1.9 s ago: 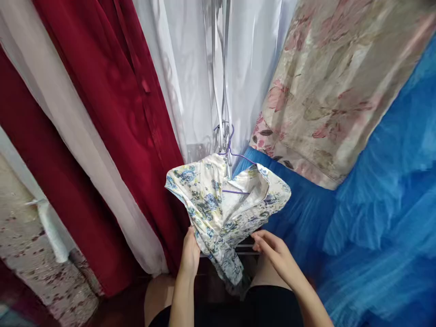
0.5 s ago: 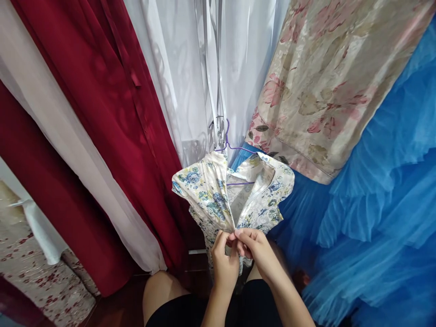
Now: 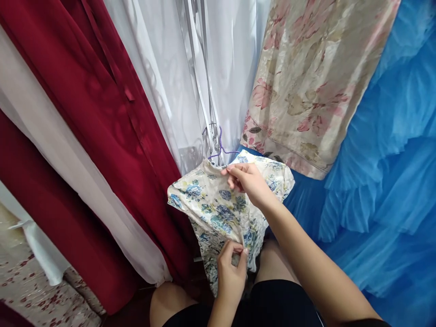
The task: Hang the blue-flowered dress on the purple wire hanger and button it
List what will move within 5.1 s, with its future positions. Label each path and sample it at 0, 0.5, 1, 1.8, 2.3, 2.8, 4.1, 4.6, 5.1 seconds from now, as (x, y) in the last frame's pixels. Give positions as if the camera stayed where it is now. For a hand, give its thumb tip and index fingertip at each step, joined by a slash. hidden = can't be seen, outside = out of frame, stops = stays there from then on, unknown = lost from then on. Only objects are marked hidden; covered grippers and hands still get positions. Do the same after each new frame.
blue-flowered white dress: (228, 218) (233, 218) (227, 204) (256, 258) (259, 274) (247, 268) (236, 226) (238, 225) (224, 228)
left hand: (244, 249)/(245, 253) (227, 169)/(229, 175) (157, 185)/(161, 192) (243, 231)/(250, 233) (243, 258)/(251, 269) (183, 239)/(179, 239) (194, 167)/(191, 179) (181, 176)/(184, 174) (194, 160)/(189, 168)
right hand: (227, 165)/(222, 174) (231, 174)/(231, 187) (225, 209)/(227, 220) (262, 229)/(253, 238) (258, 283)/(247, 277) unknown

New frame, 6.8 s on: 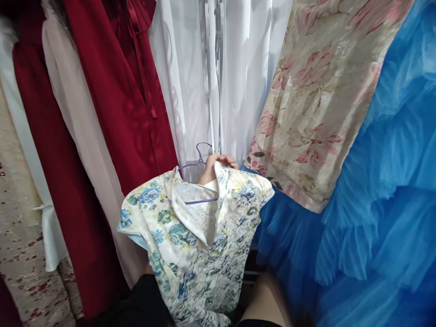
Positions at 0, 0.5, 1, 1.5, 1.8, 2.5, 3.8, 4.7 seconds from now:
blue-flowered white dress: (201, 250) (211, 258) (205, 252) (202, 248) (204, 250) (210, 244) (206, 229) (206, 226)
purple wire hanger: (201, 174) (216, 186) (210, 181) stops
left hand: (225, 148)/(225, 158) (241, 160)/(250, 167) unknown

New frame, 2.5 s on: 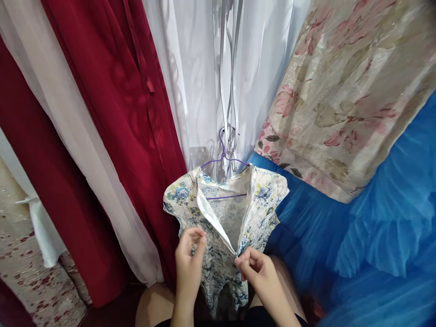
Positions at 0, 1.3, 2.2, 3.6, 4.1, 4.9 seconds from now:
blue-flowered white dress: (223, 236) (219, 221) (223, 220) (241, 251) (257, 264) (228, 243)
left hand: (205, 238)/(203, 233) (229, 260)/(227, 263) (218, 178)/(222, 174) (225, 233)/(230, 237) (245, 254)/(245, 235) (178, 213)/(182, 213)
right hand: (235, 256)/(243, 269) (229, 189)/(229, 196) (228, 178)/(231, 187) (250, 246)/(248, 255) unknown

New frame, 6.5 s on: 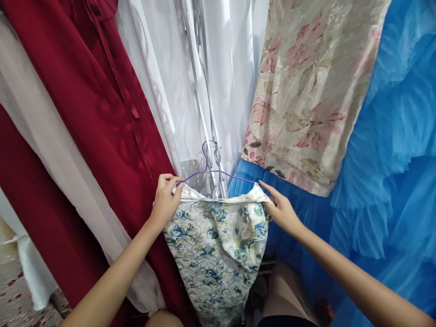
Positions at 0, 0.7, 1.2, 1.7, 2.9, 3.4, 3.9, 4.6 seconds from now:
blue-flowered white dress: (218, 247) (226, 231) (224, 244) (220, 239) (183, 297) (225, 294) (226, 235) (216, 245)
purple wire hanger: (211, 179) (209, 177) (210, 176) (180, 184) (188, 247) (206, 241) (223, 172) (221, 179)
left hand: (182, 183)/(184, 180) (171, 200)/(163, 192) (175, 223)/(162, 210) (159, 197)/(159, 191) (182, 195)/(189, 225) (207, 192)/(211, 209) (178, 219)/(189, 213) (197, 256)/(197, 247)

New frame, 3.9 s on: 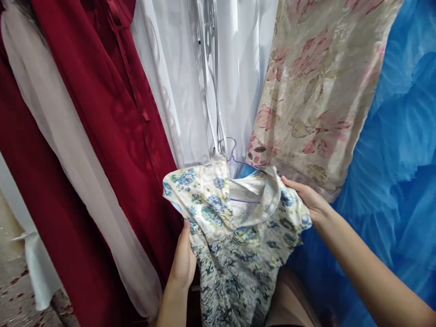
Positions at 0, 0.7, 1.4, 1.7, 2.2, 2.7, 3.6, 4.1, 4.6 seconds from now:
blue-flowered white dress: (235, 238) (223, 247) (230, 249) (233, 251) (238, 239) (236, 240) (241, 241) (242, 235) (251, 236)
left hand: (188, 220)/(197, 214) (205, 258)/(204, 249) (208, 262)/(204, 251) (203, 262)/(194, 258) (246, 278)/(245, 279) (248, 282)/(251, 292) (239, 239)/(238, 240) (225, 182)/(225, 184) (183, 221)/(180, 223)
right hand: (278, 179)/(270, 183) (277, 252)/(269, 261) (248, 261)/(248, 276) (251, 267)/(253, 286) (248, 272)/(251, 292) (254, 263)/(253, 280) (243, 190)/(237, 196) (240, 202)/(237, 211) (248, 226)/(244, 236)

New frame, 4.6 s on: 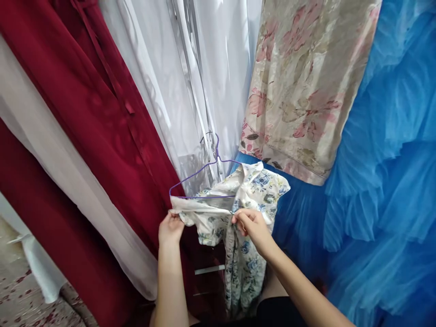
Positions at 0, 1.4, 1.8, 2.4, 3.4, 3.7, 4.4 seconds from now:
blue-flowered white dress: (242, 223) (251, 295) (283, 300) (274, 302) (278, 274) (246, 241) (220, 228)
left hand: (178, 213)/(174, 215) (219, 252)/(232, 248) (253, 324)/(255, 309) outside/(257, 280) unknown
right hand: (238, 214)/(234, 223) (266, 274)/(258, 291) (289, 271)/(292, 292) (330, 325)/(307, 320) (302, 248)/(308, 246) (262, 195)/(253, 189) (243, 197)/(240, 198)

